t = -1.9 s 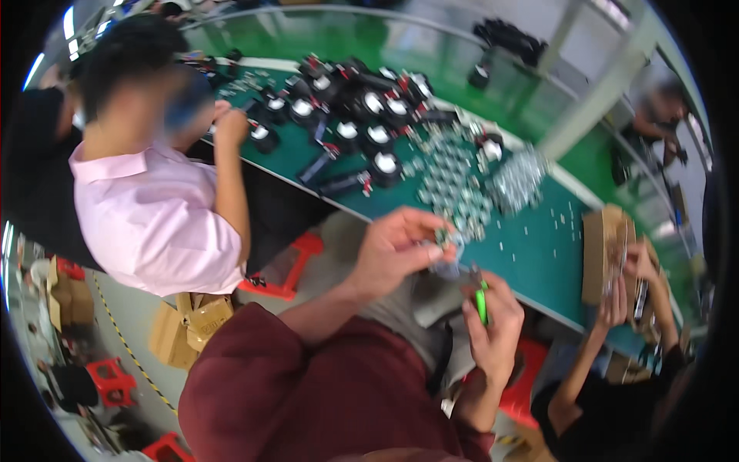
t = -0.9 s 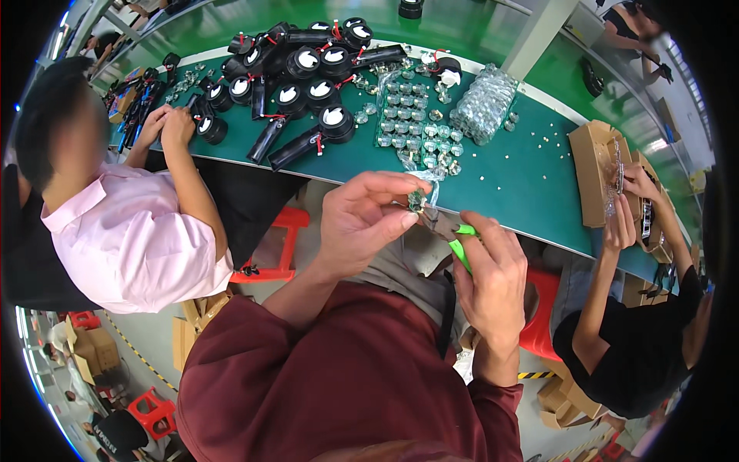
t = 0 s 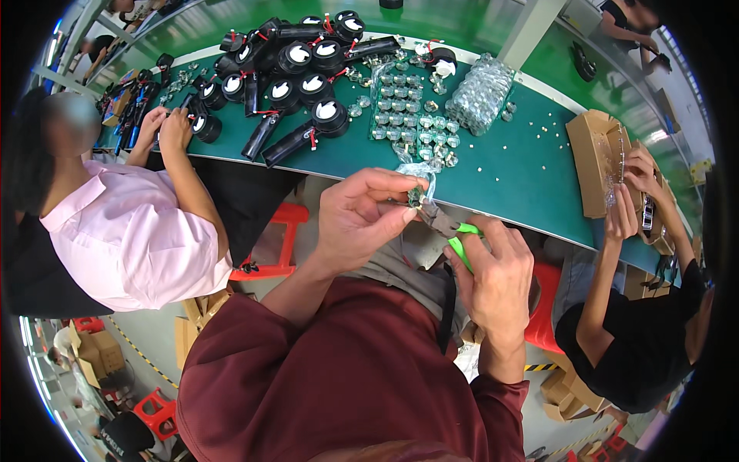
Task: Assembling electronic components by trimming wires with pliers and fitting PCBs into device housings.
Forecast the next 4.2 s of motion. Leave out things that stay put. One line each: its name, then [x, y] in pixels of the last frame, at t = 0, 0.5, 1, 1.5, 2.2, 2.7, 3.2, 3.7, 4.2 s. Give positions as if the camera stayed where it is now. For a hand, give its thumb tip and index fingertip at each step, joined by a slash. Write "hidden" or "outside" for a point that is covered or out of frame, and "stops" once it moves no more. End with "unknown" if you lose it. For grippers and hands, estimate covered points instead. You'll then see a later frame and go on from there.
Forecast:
small round circuit board: [416, 196] [411, 202] [427, 204] [422, 199] [412, 199] [402, 201] [398, 204] [397, 204] [405, 198]
right hand: [456, 253]/[467, 240] [444, 254]/[461, 246] [452, 255]/[466, 247] [449, 247]/[465, 242] [442, 249]/[455, 240] [437, 251]/[452, 244] unknown

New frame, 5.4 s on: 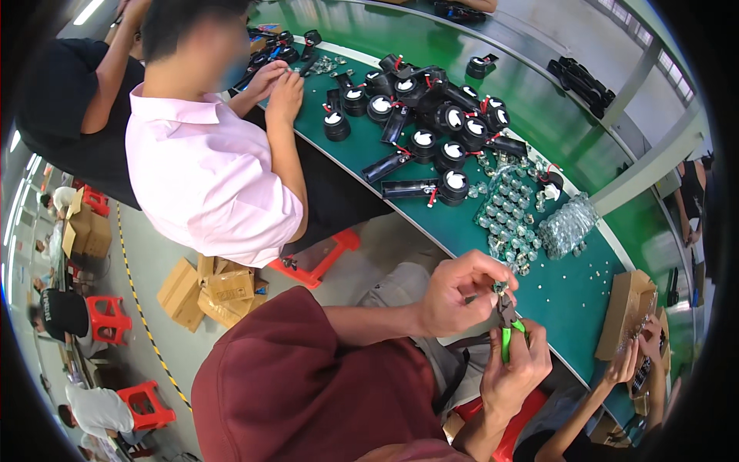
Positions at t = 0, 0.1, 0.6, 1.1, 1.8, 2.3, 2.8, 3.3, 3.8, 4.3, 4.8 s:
green-handled cutting pliers: [509, 327] [507, 326] [497, 325] [498, 326] [498, 322] [501, 320] [494, 318] [496, 320] [502, 320] [499, 320] [496, 324]
small round circuit board: [500, 288] [497, 288] [487, 286] [487, 286] [486, 283] [484, 284] [477, 277] [482, 280] [487, 283] stops
left hand: [491, 298]/[501, 277] [489, 295]/[498, 276] [479, 294]/[491, 272] [478, 295]/[493, 273] [478, 293]/[491, 272] [477, 292]/[488, 274] [471, 285]/[480, 265] [474, 289]/[487, 270] stops

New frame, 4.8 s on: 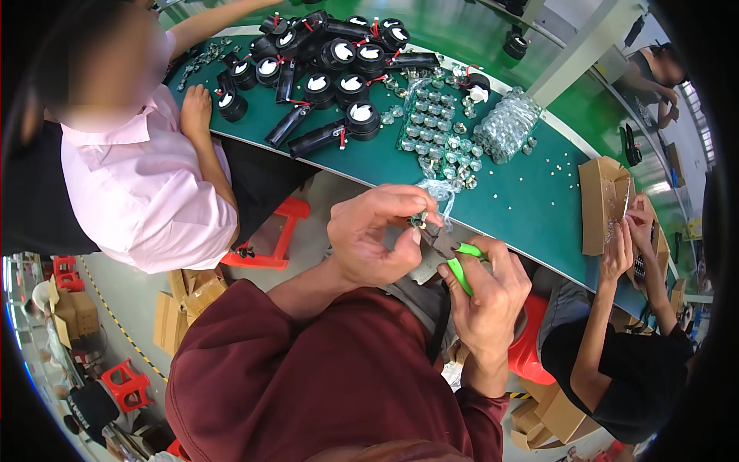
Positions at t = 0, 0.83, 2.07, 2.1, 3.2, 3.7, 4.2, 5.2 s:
green-handled cutting pliers: [454, 255] [565, 266] [553, 193] [552, 191] [556, 202] [555, 188] [553, 173] [553, 196]
small round circuit board: [418, 219] [387, 204] [411, 193] [409, 192] [370, 152] stops
left hand: [415, 229]/[422, 200] [383, 214]/[396, 187] [406, 207]/[401, 180] [406, 206]/[399, 179] [376, 160]/[365, 151] stops
right hand: [447, 269]/[462, 258] [527, 254]/[535, 241] [545, 200]/[552, 198] [545, 199]/[552, 198] [547, 205]/[559, 202] [545, 199]/[557, 199] stops

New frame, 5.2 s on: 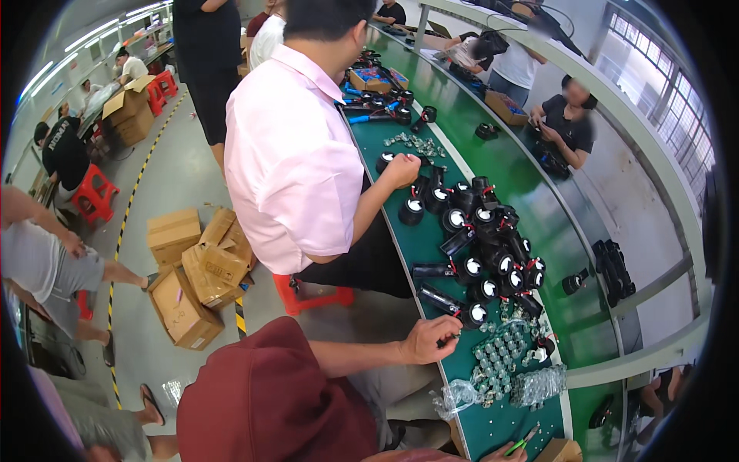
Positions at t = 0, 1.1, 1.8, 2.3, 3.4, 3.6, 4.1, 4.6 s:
green-handled cutting pliers: [521, 444] [522, 442] [520, 439] [517, 441] [511, 451] stops
left hand: [455, 339]/[453, 334] [456, 336]/[458, 327] [449, 334]/[449, 328] [445, 336]/[447, 328] [415, 134]/[411, 133] [412, 138]/[409, 137] [528, 149]/[516, 142] [557, 164]/[555, 165]
right hand: [515, 441]/[522, 444] [514, 441]/[521, 445] [510, 442]/[517, 444] [507, 446]/[513, 446] [503, 453]/[508, 454] stops

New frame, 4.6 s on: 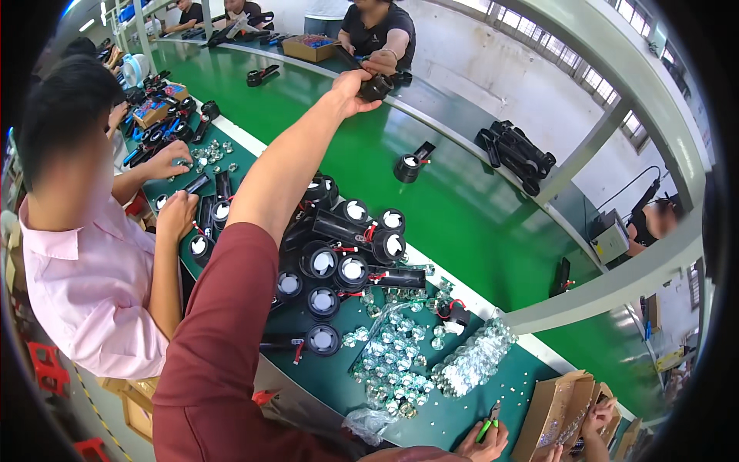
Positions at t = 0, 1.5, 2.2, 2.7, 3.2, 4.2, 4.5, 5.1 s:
green-handled cutting pliers: [491, 423] outside outside outside outside outside [395, 461] [400, 461]
black device housing with red wires: [369, 83] [385, 450] [379, 455] [367, 461] outside [377, 446] [377, 444] [387, 439]
small round circuit board with connector: hidden [383, 459] outside [378, 451] [370, 452] [371, 457] [360, 450] [365, 451]
left hand: [372, 75]/[373, 78] [375, 461]/[384, 443] outside/[390, 445] [371, 450]/[385, 421] [365, 452]/[373, 434] [362, 454]/[365, 449] [352, 452]/[352, 444] [353, 454]/[360, 440]
right hand: [481, 427]/[495, 421] outside outside outside/[392, 456] outside/[389, 457] outside/[385, 459] [369, 459]/[380, 450] [376, 458]/[390, 457]

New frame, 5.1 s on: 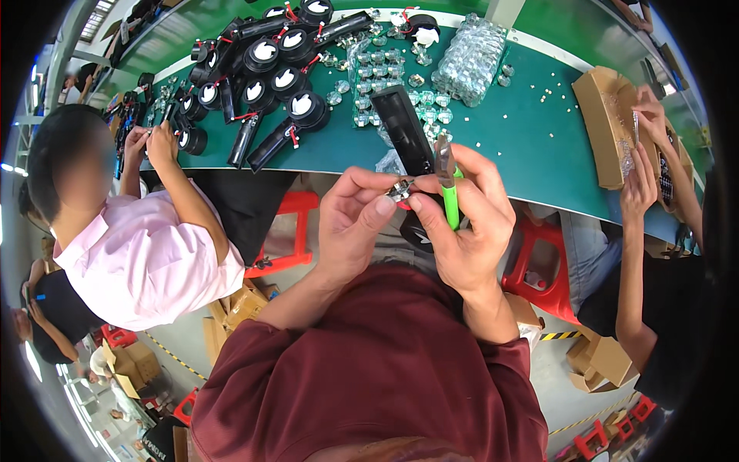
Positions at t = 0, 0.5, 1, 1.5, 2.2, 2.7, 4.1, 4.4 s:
green-handled cutting pliers: [449, 187] [447, 191] [446, 194] [538, 195] [471, 219] [473, 229] [461, 225] [457, 226]
black device housing with red wires: [416, 162] [415, 168] [414, 227] [378, 212] [411, 249] [413, 253] [401, 255] [397, 255]
small round circuit board with connector: [400, 191] [402, 196] [405, 198] [377, 164] [418, 210] [425, 218] [420, 225] [419, 225]
left hand: [387, 200]/[390, 183] [389, 207]/[394, 187] [392, 205]/[397, 191] [351, 164]/[372, 157] [405, 212]/[411, 199] [411, 227]/[418, 213] [411, 228]/[415, 222] [411, 228]/[416, 221]
right hand: [418, 196]/[432, 184] [418, 205]/[433, 190] [418, 206]/[427, 192] [500, 200]/[502, 192] [430, 218]/[444, 208] [432, 227]/[459, 222] [430, 231]/[445, 223] [429, 229]/[442, 221]

